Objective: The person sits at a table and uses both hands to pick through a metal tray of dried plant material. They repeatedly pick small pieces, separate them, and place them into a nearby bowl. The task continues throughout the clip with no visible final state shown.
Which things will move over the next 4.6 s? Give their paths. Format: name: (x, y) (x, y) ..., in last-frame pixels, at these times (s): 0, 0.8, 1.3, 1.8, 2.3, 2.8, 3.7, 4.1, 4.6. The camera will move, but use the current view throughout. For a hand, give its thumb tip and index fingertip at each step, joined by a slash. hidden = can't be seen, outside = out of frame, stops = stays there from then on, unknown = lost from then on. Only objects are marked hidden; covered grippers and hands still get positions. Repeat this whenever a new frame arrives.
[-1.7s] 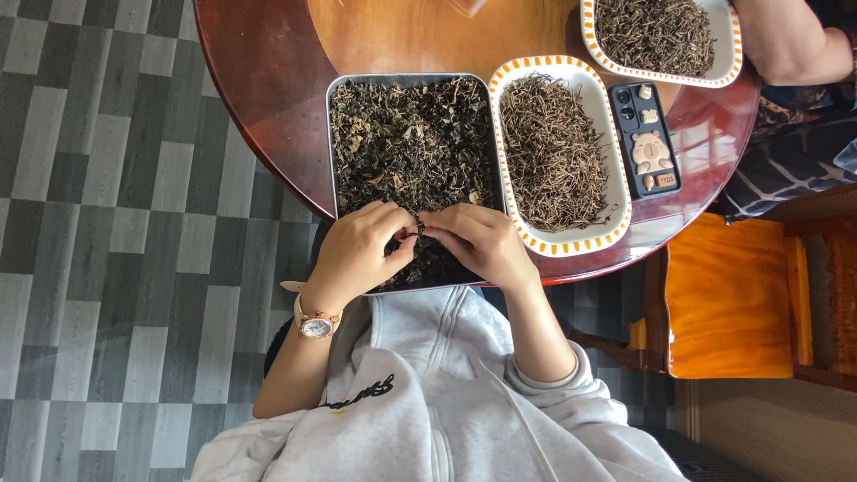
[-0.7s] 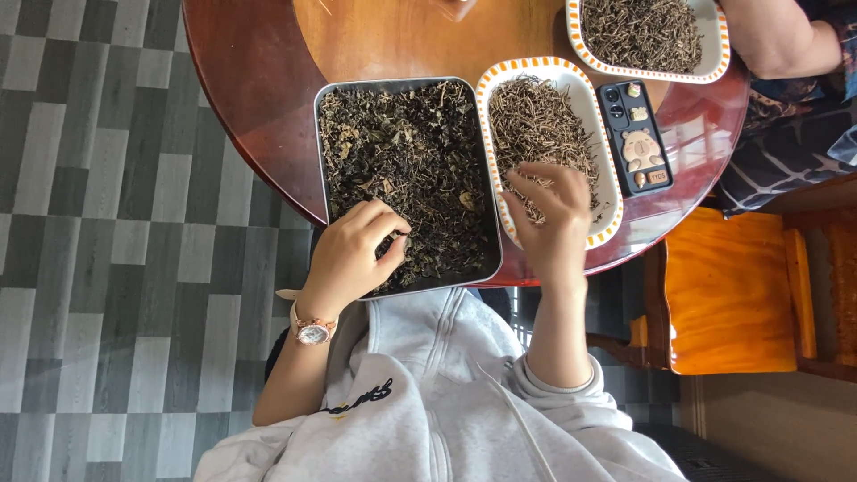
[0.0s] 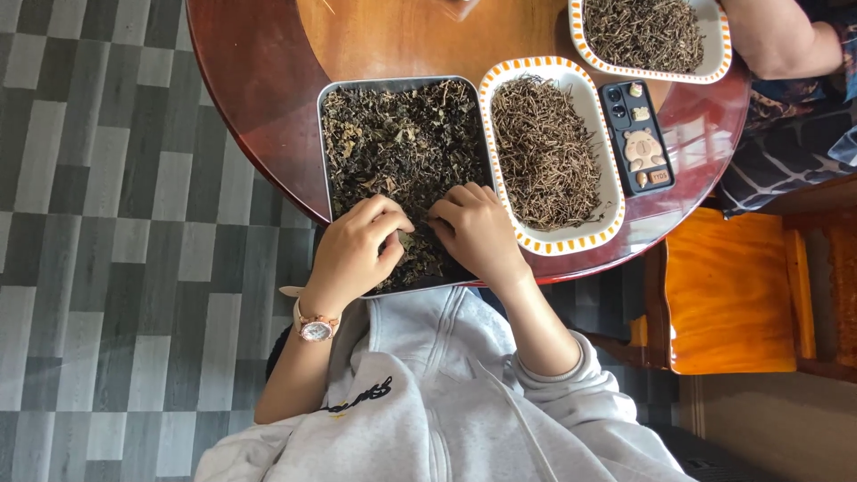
left hand: (390, 234)/(404, 233) (401, 220)/(405, 225) (397, 217)/(397, 226) (399, 217)/(399, 225) (408, 230)/(406, 237) (410, 233)/(407, 239) (401, 222)/(404, 225) stops
right hand: (437, 223)/(438, 217) (416, 223)/(419, 216) (420, 228)/(424, 224) (425, 205)/(420, 197) (414, 223)/(412, 223) (506, 187)/(497, 185) (421, 199)/(431, 203) (443, 190)/(443, 190) (432, 211)/(440, 217)

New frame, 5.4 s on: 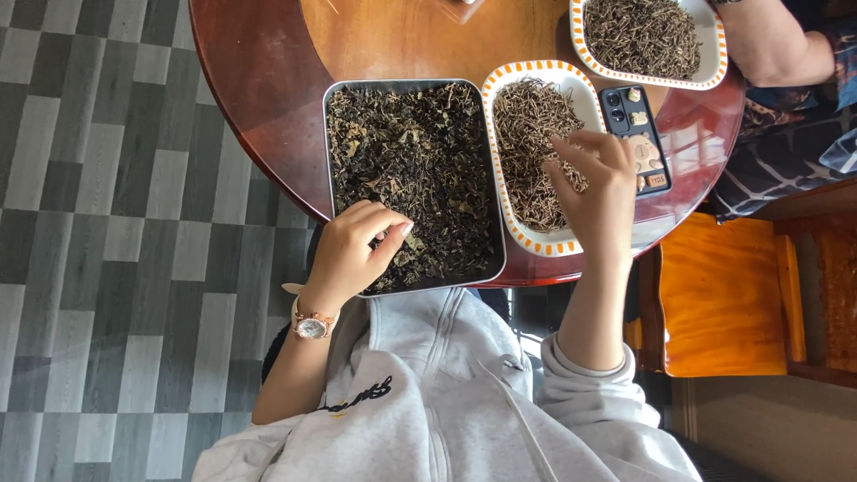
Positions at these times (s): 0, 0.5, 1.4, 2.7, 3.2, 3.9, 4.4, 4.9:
right hand: (551, 162)/(556, 145) (448, 256)/(422, 223) (452, 181)/(437, 164) (437, 246)/(411, 225) (453, 189)/(440, 170) (430, 214)/(420, 194) (463, 268)/(456, 255) (444, 226)/(447, 221)

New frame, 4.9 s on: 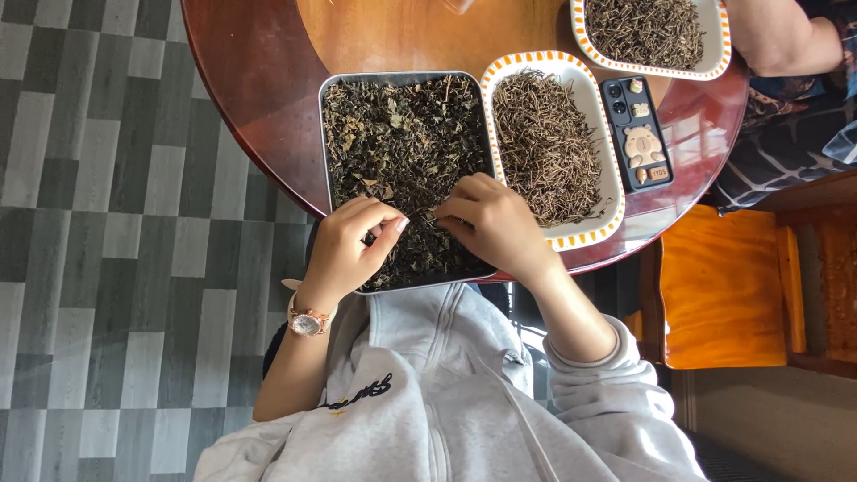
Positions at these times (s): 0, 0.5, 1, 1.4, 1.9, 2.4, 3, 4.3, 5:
thin brown dried stem: hidden hidden (438, 232) (425, 224) (396, 211) (399, 214) stops
left hand: (401, 219)/(403, 226) (402, 219)/(403, 224) (434, 237)/(429, 229) (415, 221)/(416, 223) (383, 211)/(387, 216) (386, 215)/(390, 220) stops
right hand: (442, 223)/(445, 218) (432, 221)/(439, 225) (446, 239)/(437, 236) (436, 232)/(438, 218) (405, 229)/(404, 228) (407, 212)/(405, 212) (414, 208)/(405, 202) (413, 217)/(419, 211) (405, 226)/(402, 215)

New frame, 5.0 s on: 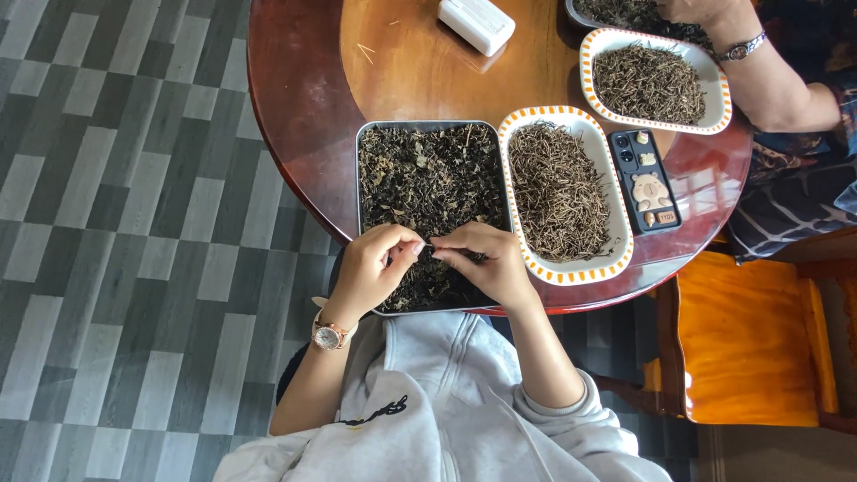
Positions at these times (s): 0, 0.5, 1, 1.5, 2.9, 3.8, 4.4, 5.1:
left hand: (419, 243)/(419, 248) (421, 246)/(419, 256) (422, 242)/(422, 253) (426, 252)/(424, 244) (405, 228)/(404, 235) (407, 230)/(406, 235) (408, 231)/(406, 236) (425, 248)/(421, 250)
right hand: (432, 251)/(430, 241) (555, 199)/(559, 191) (441, 250)/(443, 242) (437, 249)/(432, 244) (471, 246)/(462, 233) (444, 237)/(445, 228) (443, 224)/(446, 223) (442, 251)/(436, 250)

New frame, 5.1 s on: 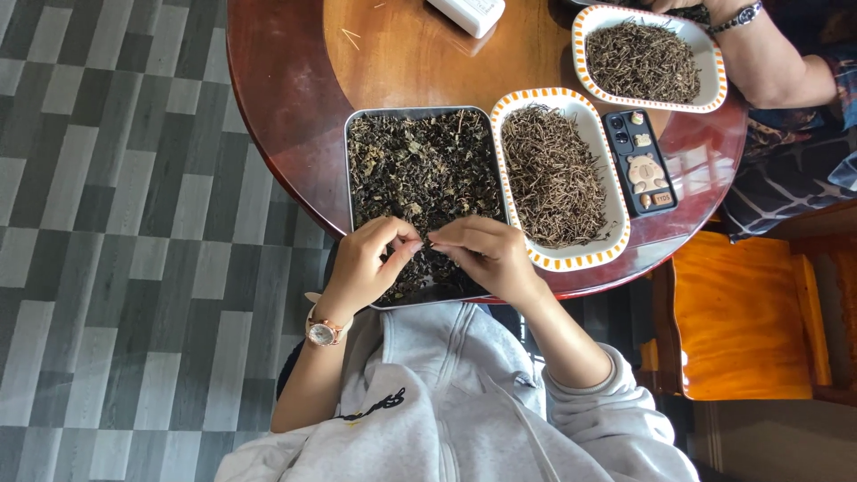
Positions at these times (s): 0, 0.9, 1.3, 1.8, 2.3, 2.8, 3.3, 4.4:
pale dried stem: (459, 122) (459, 122) (444, 164) (423, 222) stops
left hand: (419, 240)/(414, 242) (416, 238)/(419, 241) (417, 236)/(417, 242) (417, 238)/(414, 228) (419, 238)/(421, 239) (404, 226)/(405, 233) stops
right hand: (436, 242)/(430, 242) (484, 132)/(472, 136) (460, 135)/(463, 135) (432, 218)/(429, 221) (423, 234)/(427, 229) (454, 289)/(433, 221) (442, 250)/(435, 223) (435, 211)/(423, 187)

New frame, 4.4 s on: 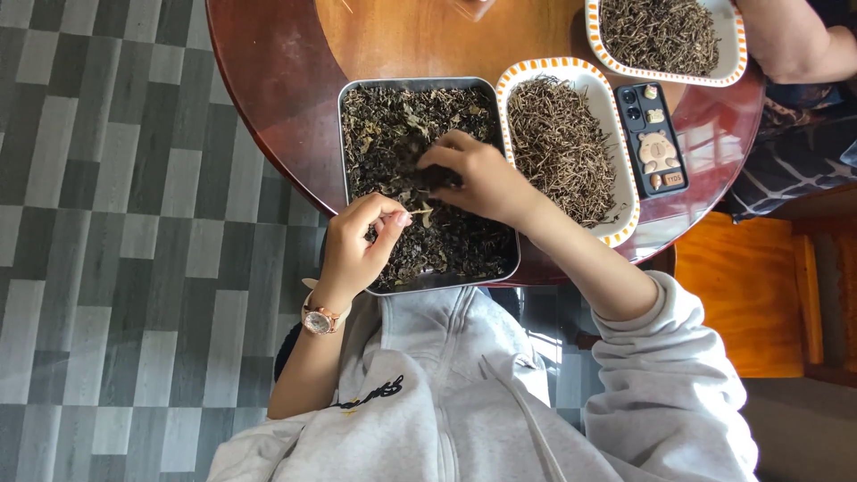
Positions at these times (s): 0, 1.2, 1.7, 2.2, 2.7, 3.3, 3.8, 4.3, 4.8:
pale dried stem: (419, 212) (416, 208) (415, 207) (416, 208) (416, 208) (416, 208) (416, 209) (416, 210) (434, 222)
right hand: (434, 192)/(421, 166) (423, 246)/(405, 215) (465, 260)/(443, 239) (441, 233)/(435, 215) (434, 248)/(422, 232) (475, 261)/(475, 241) (452, 206)/(440, 185) (466, 248)/(471, 241) (455, 220)/(452, 213)

